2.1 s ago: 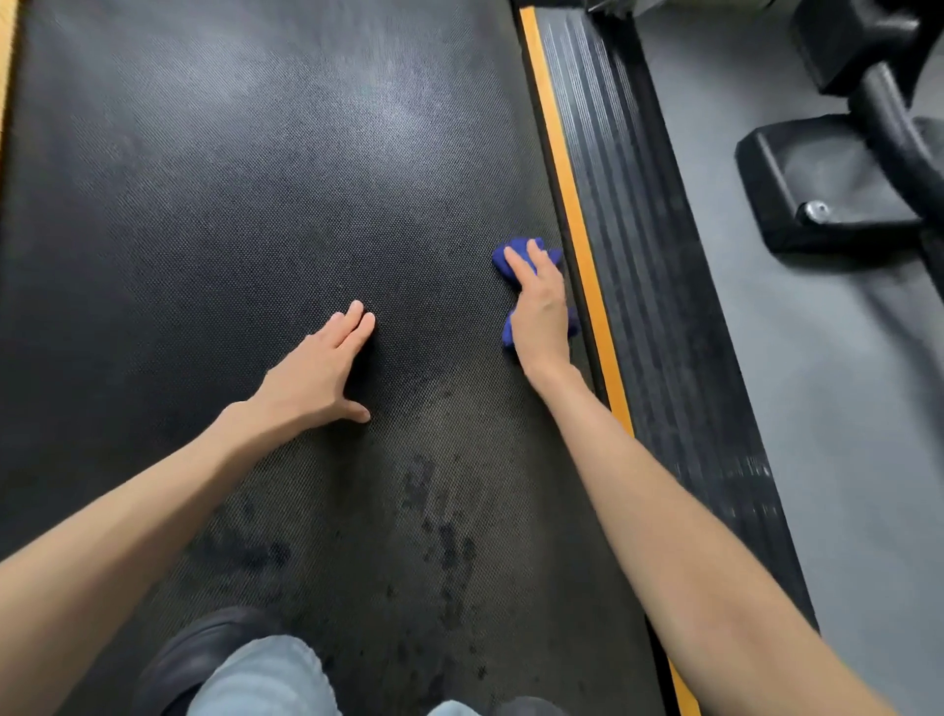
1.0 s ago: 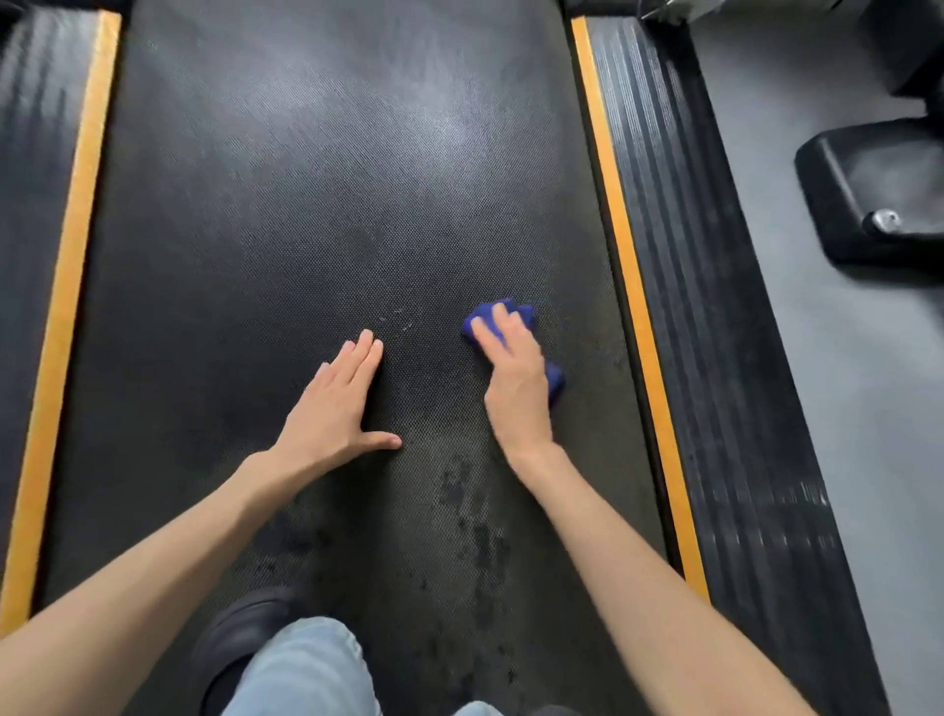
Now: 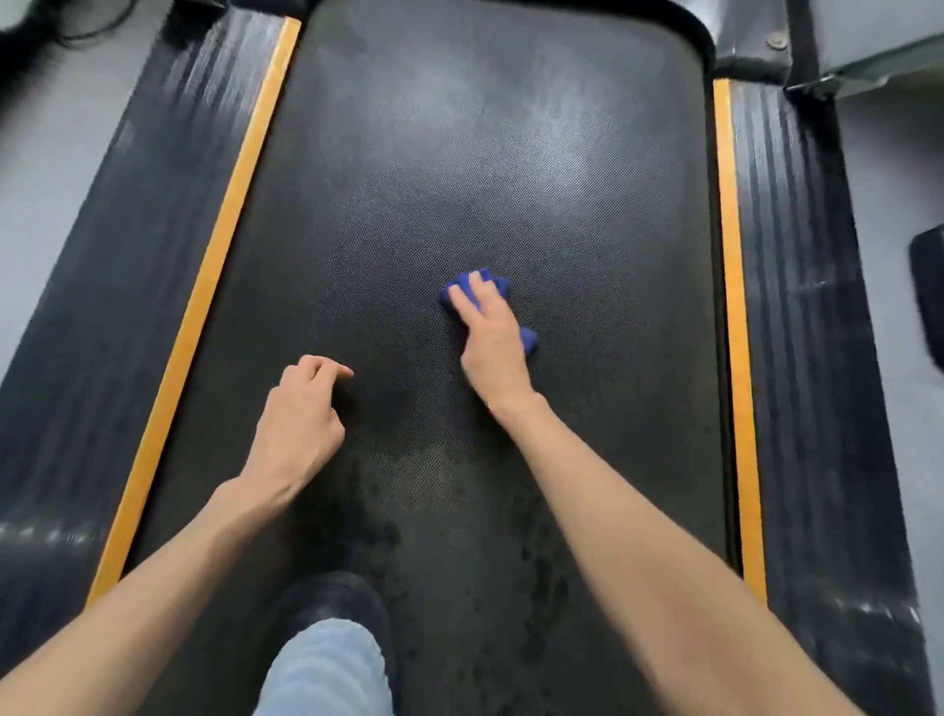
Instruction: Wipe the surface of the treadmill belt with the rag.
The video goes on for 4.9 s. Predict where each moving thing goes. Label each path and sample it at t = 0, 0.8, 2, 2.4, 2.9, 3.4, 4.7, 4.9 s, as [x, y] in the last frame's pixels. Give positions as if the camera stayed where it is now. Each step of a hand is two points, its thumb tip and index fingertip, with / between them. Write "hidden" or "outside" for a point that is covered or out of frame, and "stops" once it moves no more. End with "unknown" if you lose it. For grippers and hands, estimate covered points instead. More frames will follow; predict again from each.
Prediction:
blue rag: [485, 303] [492, 278] [505, 340] [595, 390] [399, 431] [353, 461] [255, 358] [205, 477]
left hand: [313, 410]/[339, 376] [291, 466]/[343, 408] [242, 460]/[281, 434] [240, 480]/[283, 445] [238, 483]/[282, 443] [235, 489]/[281, 445] [166, 585]/[208, 536] [155, 590]/[205, 536]
right hand: [477, 333]/[466, 299] [478, 296]/[468, 262] [486, 382]/[483, 332] [587, 431]/[574, 371] [421, 473]/[383, 433] [360, 502]/[327, 460] [264, 387]/[212, 347] [255, 478]/[168, 488]

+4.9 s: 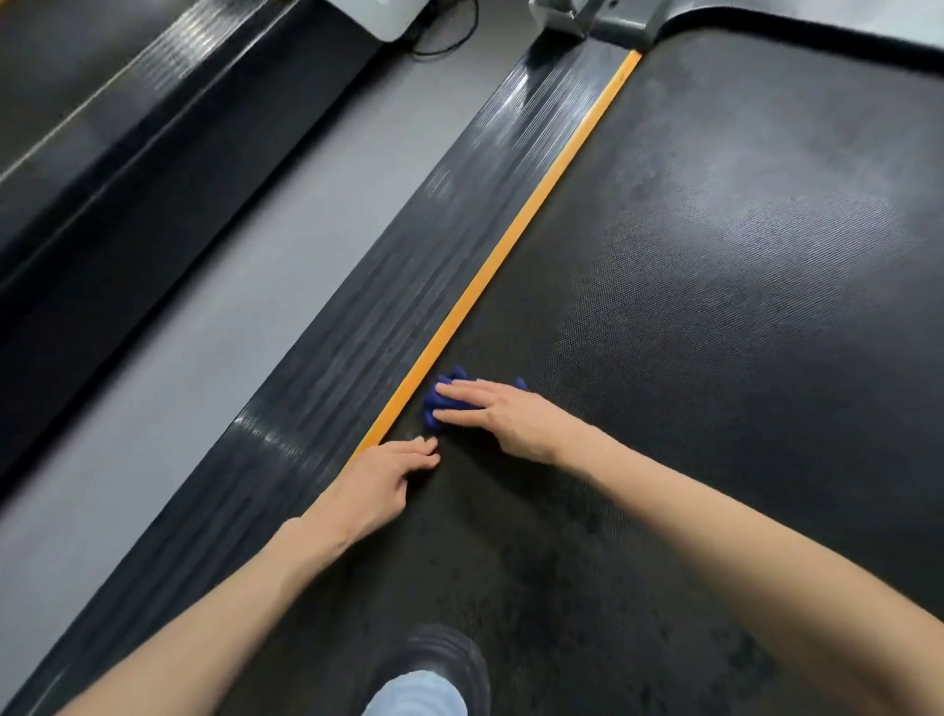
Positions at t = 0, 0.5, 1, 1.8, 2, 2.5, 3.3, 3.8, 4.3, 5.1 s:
blue rag: [460, 397] [477, 383] [547, 398] [912, 566] [653, 510] [819, 572] [886, 610] [911, 495] outside [772, 536]
left hand: [400, 468]/[441, 444] [414, 444]/[441, 447] [430, 444]/[454, 454] [550, 459]/[582, 456] [570, 454]/[600, 447] [606, 475]/[644, 475] [629, 472]/[636, 486] [625, 466]/[639, 478] [632, 541]/[634, 491] [648, 525]/[641, 484]
right hand: [493, 415]/[434, 394] [513, 407]/[462, 372] [581, 438]/[533, 395] [875, 600]/[903, 530] [645, 548]/[633, 491] [790, 600]/[787, 541] [868, 651]/[854, 574] [878, 510]/[875, 465] outside [775, 589]/[740, 519]

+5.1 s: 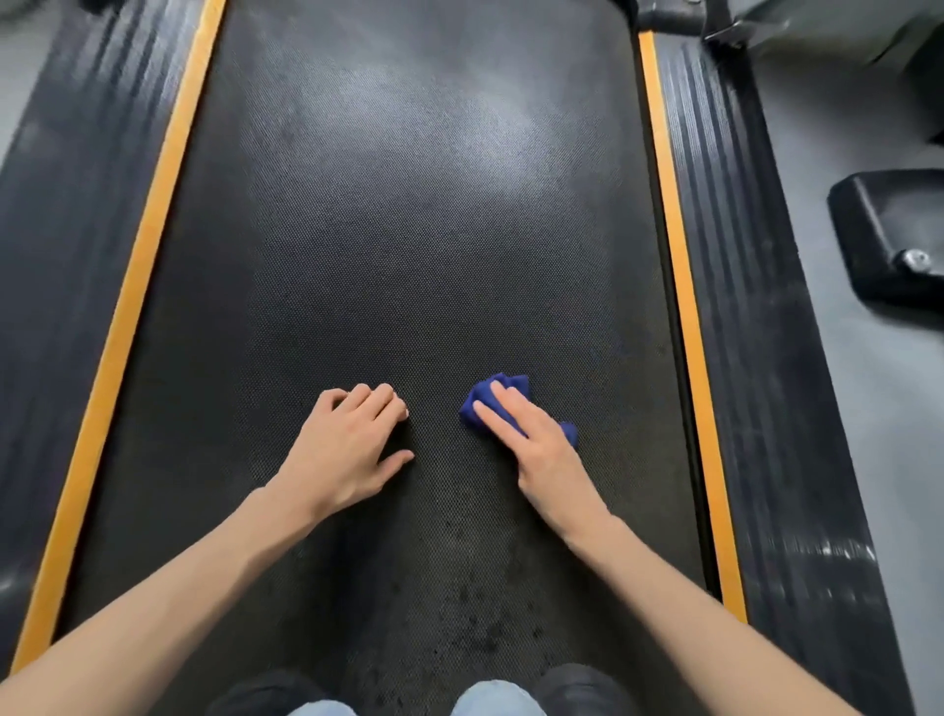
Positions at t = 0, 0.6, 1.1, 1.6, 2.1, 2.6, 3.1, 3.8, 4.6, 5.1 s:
blue rag: [507, 406] [463, 332] [210, 449] [177, 537] [156, 525] [167, 511] [155, 517] [322, 347] [280, 542] [213, 517]
left hand: [411, 454]/[393, 421] [293, 439]/[300, 433] [131, 646]/[147, 554] outside/[125, 665] [78, 689]/[121, 631] [93, 699]/[127, 639] outside/[146, 683] outside/[135, 698] [143, 688]/[163, 640] [160, 679]/[174, 644]
right hand: [524, 446]/[482, 405] [465, 356]/[439, 310] [239, 458]/[169, 451] [237, 513]/[155, 554] [192, 526]/[139, 533] [225, 501]/[150, 520] [198, 509]/[140, 524] [352, 381]/[301, 342] [335, 558]/[252, 567] [247, 535]/[179, 531]

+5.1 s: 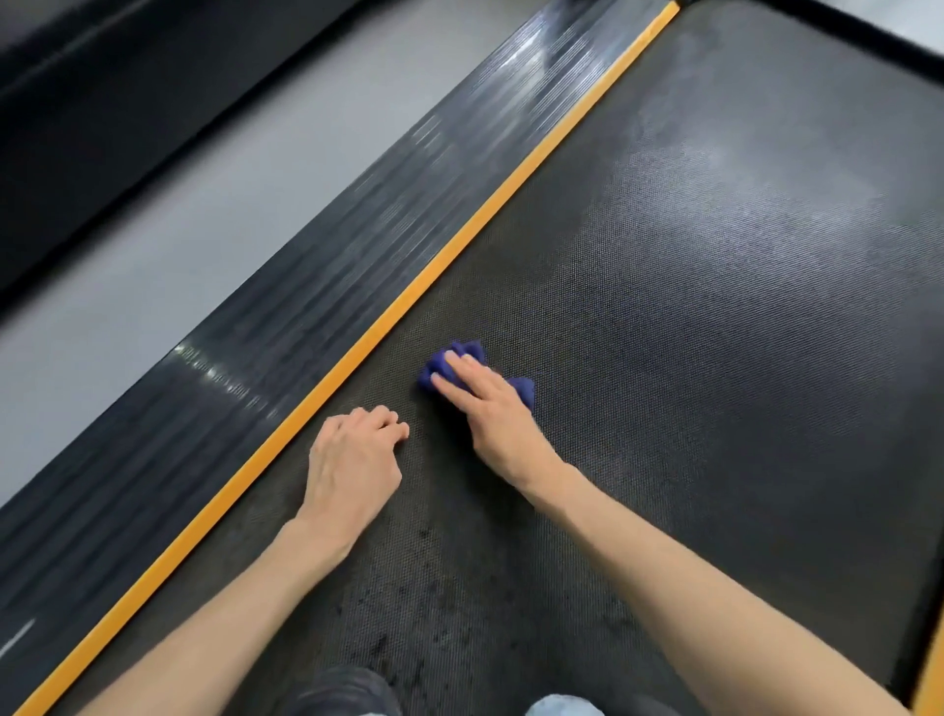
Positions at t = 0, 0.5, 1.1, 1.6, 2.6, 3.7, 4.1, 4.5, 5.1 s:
blue rag: [468, 376] [660, 341] [727, 466] [551, 437] [529, 424] [545, 489] [711, 548] [736, 561] [600, 426]
left hand: [382, 459]/[402, 443] [393, 451]/[424, 421] [445, 478]/[476, 439] [421, 467]/[453, 425] [453, 518]/[462, 417] [442, 520]/[459, 419] [441, 521]/[457, 419] [431, 524]/[448, 433] [367, 536]/[358, 451]
right hand: [479, 406]/[443, 370] [654, 383]/[646, 320] [751, 518]/[712, 445] [563, 483]/[535, 436] [522, 470]/[506, 406] [535, 547]/[520, 472] [671, 585]/[689, 519] [710, 605]/[719, 533] [580, 465]/[585, 399]

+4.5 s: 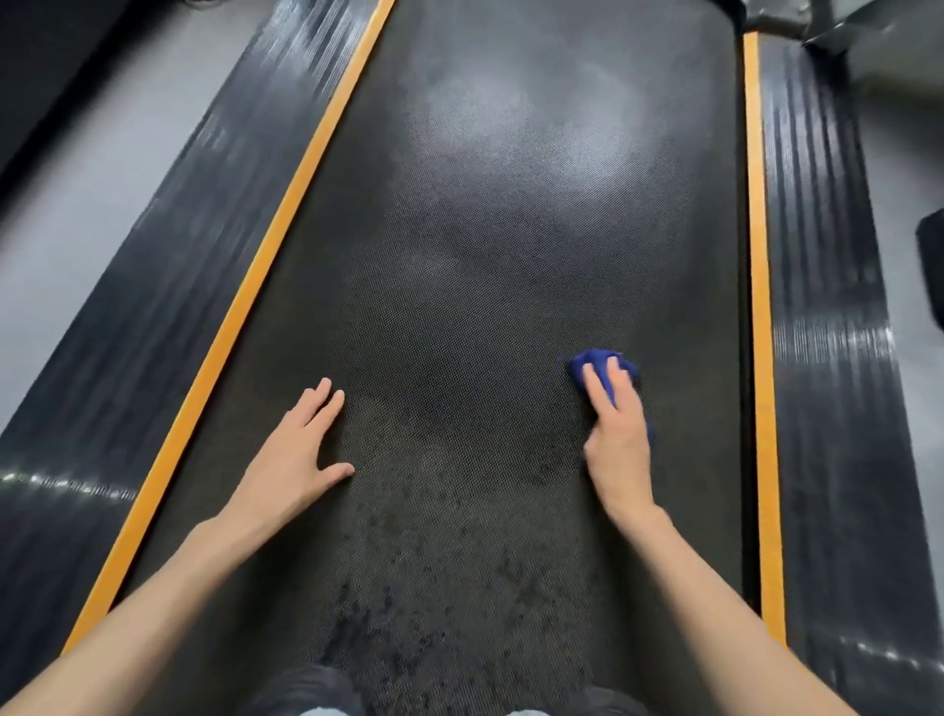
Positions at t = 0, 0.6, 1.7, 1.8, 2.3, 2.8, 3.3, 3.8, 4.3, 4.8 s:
blue rag: [608, 385] [468, 327] [245, 435] [237, 465] [250, 466] [248, 444] [324, 477] [347, 498] [425, 474] [438, 480]
left hand: [353, 470]/[337, 386] [293, 504]/[254, 434] [190, 546]/[212, 487] [193, 545]/[214, 488] [195, 545]/[210, 485] [200, 526]/[223, 485] [224, 541]/[251, 522] [248, 498]/[272, 487] [317, 449]/[348, 439] [337, 445]/[367, 435]
right hand: [603, 428]/[589, 370] [466, 368]/[447, 311] [291, 469]/[221, 447] [292, 479]/[213, 479] [302, 484]/[221, 474] [289, 462]/[219, 452] [377, 500]/[305, 485] [389, 530]/[319, 515] [451, 521]/[394, 481] [457, 515]/[411, 480]

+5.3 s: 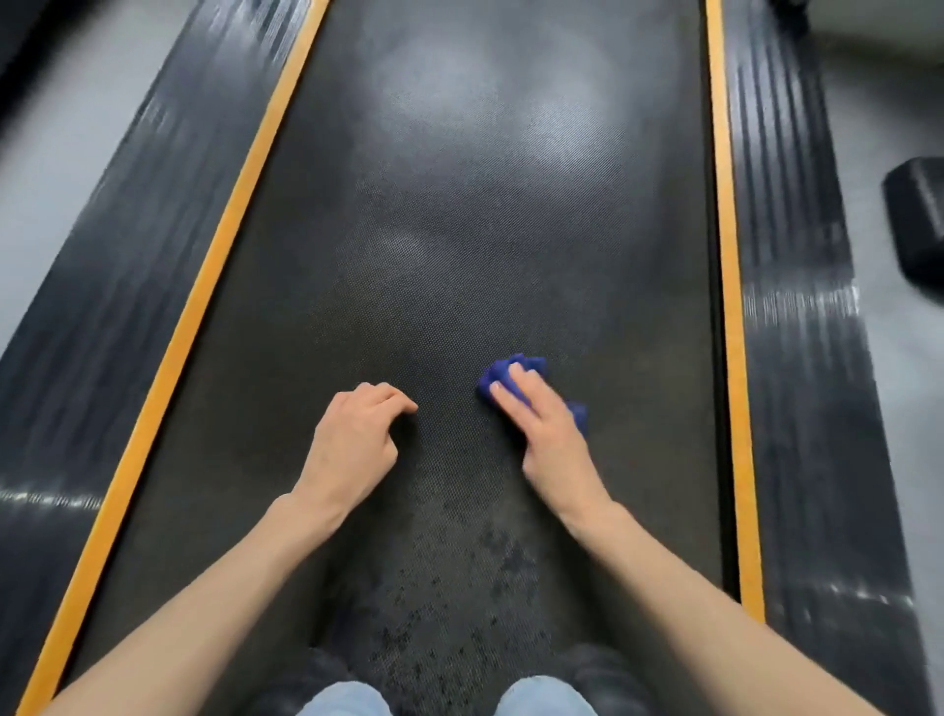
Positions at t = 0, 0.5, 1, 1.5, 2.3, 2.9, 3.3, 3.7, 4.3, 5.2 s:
blue rag: [524, 390] [669, 435] [661, 277] [652, 369] [643, 322] [588, 350] [560, 382] [562, 378] [480, 367] [262, 407]
left hand: [373, 427]/[410, 416] [466, 425]/[497, 395] [471, 414]/[495, 403] [472, 417]/[496, 402] [445, 444]/[488, 403] [414, 444]/[454, 409] [416, 468]/[426, 406] [418, 474]/[403, 396] [315, 547]/[253, 447] [204, 656]/[137, 571]
right hand: [539, 442]/[503, 386] [659, 482]/[659, 405] [651, 306]/[649, 251] [652, 396]/[638, 341] [644, 338]/[628, 306] [582, 378]/[564, 335] [578, 407]/[539, 357] [572, 425]/[542, 361] [492, 404]/[460, 353] [241, 462]/[202, 442]

